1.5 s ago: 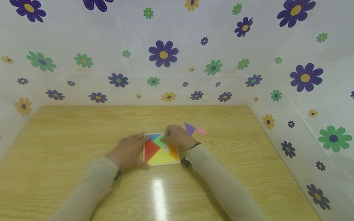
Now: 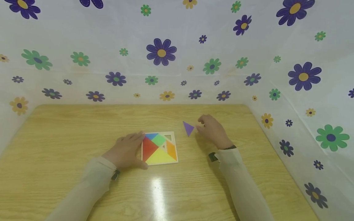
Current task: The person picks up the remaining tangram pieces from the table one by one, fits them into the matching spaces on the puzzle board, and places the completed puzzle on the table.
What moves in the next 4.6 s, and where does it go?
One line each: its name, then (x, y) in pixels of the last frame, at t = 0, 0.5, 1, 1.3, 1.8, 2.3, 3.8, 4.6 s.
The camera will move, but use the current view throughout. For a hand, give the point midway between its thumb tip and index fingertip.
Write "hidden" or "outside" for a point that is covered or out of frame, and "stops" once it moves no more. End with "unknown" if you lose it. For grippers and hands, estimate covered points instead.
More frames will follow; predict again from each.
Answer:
small pink triangle tangram piece: hidden (199, 129) (199, 131) (199, 131) (196, 133) (196, 134) (194, 138) (194, 138)
right hand: (198, 124) (199, 127) (199, 131) (199, 131) (198, 136) (201, 137) (198, 138) (196, 138)

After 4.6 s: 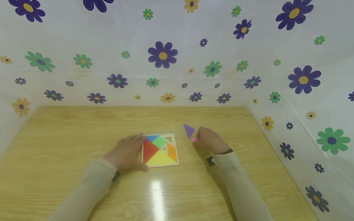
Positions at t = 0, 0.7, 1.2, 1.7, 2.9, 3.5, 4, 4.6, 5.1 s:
small pink triangle tangram piece: (195, 140) (193, 140) (189, 141) (186, 143) (170, 139) (164, 149) stops
right hand: (197, 140) (194, 140) (190, 143) (188, 142) (174, 136) (165, 143) (166, 144) (166, 143) (167, 146)

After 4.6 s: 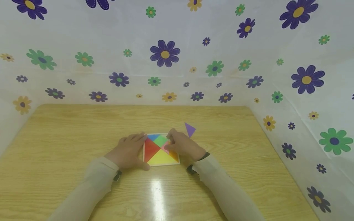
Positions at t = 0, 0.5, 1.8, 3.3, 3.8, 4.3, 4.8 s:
purple triangle tangram piece: (190, 130) (190, 130) (190, 129) (189, 131) (189, 134) (189, 134) (189, 140)
right hand: (168, 142) (168, 145) (189, 128) (191, 136) (190, 132) (192, 137) (192, 144)

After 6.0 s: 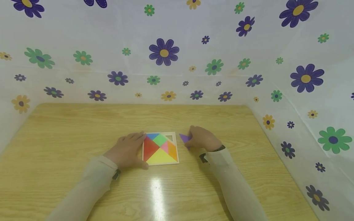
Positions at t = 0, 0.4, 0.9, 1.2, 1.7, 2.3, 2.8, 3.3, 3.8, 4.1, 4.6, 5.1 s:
purple triangle tangram piece: (185, 139) (184, 141) (184, 141) (184, 139) (181, 130) (173, 130) (170, 133) (170, 136) stops
right hand: (188, 141) (187, 144) (188, 140) (187, 136) (184, 129) (177, 128) (174, 131) (172, 133) (173, 136) stops

